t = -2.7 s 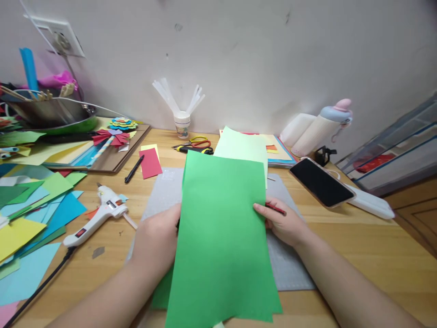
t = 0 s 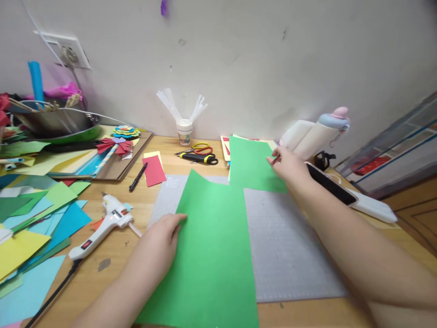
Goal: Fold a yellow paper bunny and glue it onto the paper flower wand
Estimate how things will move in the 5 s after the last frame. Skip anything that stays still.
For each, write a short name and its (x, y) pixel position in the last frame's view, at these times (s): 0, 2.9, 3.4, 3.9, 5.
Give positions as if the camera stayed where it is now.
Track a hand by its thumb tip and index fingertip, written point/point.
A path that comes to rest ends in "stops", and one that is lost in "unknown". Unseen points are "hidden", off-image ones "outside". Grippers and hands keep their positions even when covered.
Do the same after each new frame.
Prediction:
green paper sheet: (208, 255) (217, 239) (218, 239) (218, 242) (209, 238)
red pencil: (275, 160) (260, 224) (260, 224) (261, 226) (253, 224)
white hot glue gun: (111, 219) hidden (40, 216) (41, 200) (46, 202)
pile of colored paper scraps: (36, 232) hidden outside outside outside
right hand: (265, 162)/(270, 160) (244, 219)/(251, 221) (244, 219)/(250, 221) (244, 221)/(250, 222) (236, 220)/(246, 223)

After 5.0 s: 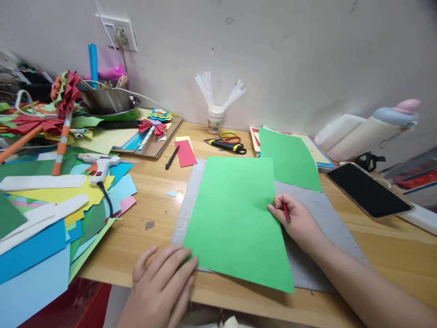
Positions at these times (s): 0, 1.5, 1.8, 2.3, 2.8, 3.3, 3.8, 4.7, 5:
green paper sheet: (238, 219) (233, 212) (230, 209) (225, 212) stops
red pencil: (285, 211) (274, 203) (274, 202) (276, 203) (275, 205) (276, 204) (274, 204) stops
left hand: (185, 275)/(199, 263) (192, 217)/(200, 206) (175, 282)/(185, 263) (168, 283)/(181, 263) (171, 283)/(177, 258) (170, 285)/(178, 259) (172, 281)/(185, 260) (194, 262)/(196, 243) (189, 254)/(197, 246)
right hand: (267, 205)/(277, 210) (256, 199)/(266, 200) (256, 197)/(265, 198) (255, 200)/(268, 200) (253, 200)/(266, 202) stops

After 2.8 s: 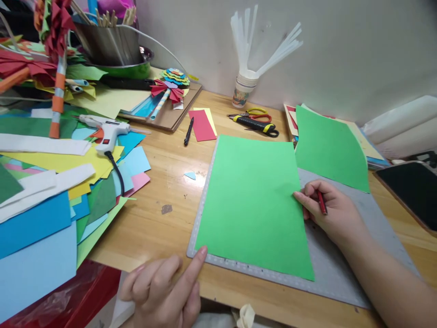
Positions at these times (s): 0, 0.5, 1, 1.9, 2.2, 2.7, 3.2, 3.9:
green paper sheet: (254, 202) (254, 205) (255, 203) (254, 203) (254, 203) (257, 201) (264, 201) (262, 201)
red pencil: (321, 202) (322, 202) (318, 201) (314, 200) (314, 200) (317, 204) (322, 213) (317, 215)
left hand: (190, 275)/(202, 254) (189, 276)/(201, 253) (194, 277)/(209, 255) (221, 260)/(223, 237) (216, 250)/(224, 241) (219, 238)/(221, 241) (222, 233)/(219, 243) (220, 237)/(219, 235)
right hand: (290, 192)/(306, 197) (291, 193)/(307, 197) (287, 195)/(304, 197) (289, 194)/(302, 198) (290, 194)/(302, 197) (290, 199)/(304, 200) (294, 209)/(308, 209) (294, 211)/(306, 211)

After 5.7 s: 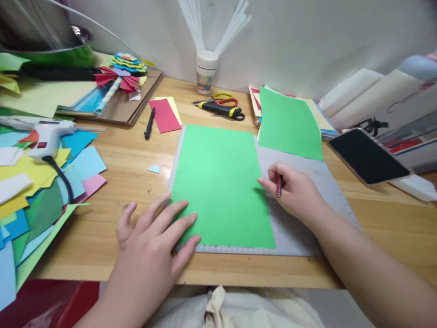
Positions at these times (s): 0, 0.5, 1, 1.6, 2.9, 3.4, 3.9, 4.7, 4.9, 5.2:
red pencil: (279, 185) (213, 231) (213, 143) (201, 120) (201, 127) (197, 128) (214, 209) (197, 140) stops
left hand: (197, 230)/(196, 220) (193, 240)/(196, 221) (190, 241)/(196, 222) (191, 240)/(196, 220) (194, 241)/(195, 222) (194, 242)/(194, 218) (194, 241)/(193, 217) (184, 230)/(194, 220) (197, 224)/(194, 219) (202, 236)/(217, 226)
right hand: (259, 182)/(273, 185) (193, 255)/(176, 210) (200, 148)/(205, 142) (191, 125)/(200, 118) (203, 127)/(199, 124) (189, 130)/(195, 124) (198, 222)/(196, 207) (187, 143)/(189, 140) (187, 144)/(188, 140) (187, 143)/(186, 137)

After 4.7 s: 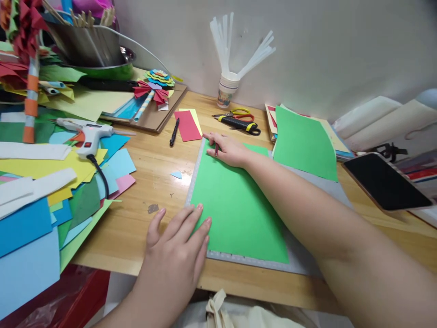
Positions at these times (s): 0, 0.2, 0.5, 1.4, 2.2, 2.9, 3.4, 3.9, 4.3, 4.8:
red pencil: (216, 149) (216, 149) (216, 148) (280, 255) (274, 265) (273, 265) (273, 266) (244, 183) (210, 155) (207, 168)
left hand: (206, 234)/(214, 225) (217, 229)/(213, 224) (221, 241)/(235, 234) (235, 266)/(243, 252) (235, 265)/(242, 252) (233, 266)/(242, 252) (235, 267)/(243, 253) (231, 268)/(242, 254) (229, 272)/(242, 254) (212, 218)/(211, 201)
right hand: (207, 152)/(209, 149) (208, 152)/(208, 149) (208, 152)/(207, 146) (262, 249)/(256, 248) (254, 256)/(257, 264) (253, 256)/(257, 264) (254, 255)/(258, 266) (231, 184)/(233, 184) (201, 160)/(200, 158) (197, 176)/(201, 178)

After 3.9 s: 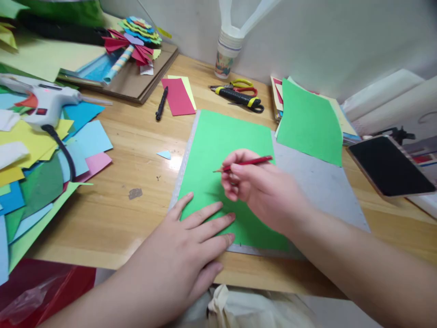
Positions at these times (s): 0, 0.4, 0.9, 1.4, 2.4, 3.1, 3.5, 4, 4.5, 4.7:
green paper sheet: (232, 178) (232, 178) (232, 178) (232, 178) (232, 178) (232, 178) (232, 178) (241, 182) (305, 236) (324, 206)
red pencil: (244, 164) (203, 131) (199, 147) (197, 153) (197, 152) (250, 118) (336, 164) (310, 168) (355, 155) (332, 139)
left hand: (225, 259)/(237, 244) (223, 264)/(237, 244) (204, 206)/(204, 187) (203, 205)/(204, 186) (204, 206)/(204, 187) (199, 212)/(203, 194) (198, 236)/(208, 218) (197, 236)/(208, 219) (171, 218)/(181, 201) (175, 219)/(185, 201)
right hand: (228, 165)/(230, 166) (192, 137)/(191, 134) (186, 157)/(192, 158) (186, 160)/(192, 164) (185, 160)/(192, 164) (238, 115)/(235, 119) (313, 162)/(321, 160) (296, 161)/(302, 161) (326, 180)/(340, 170) (332, 153)/(343, 147)

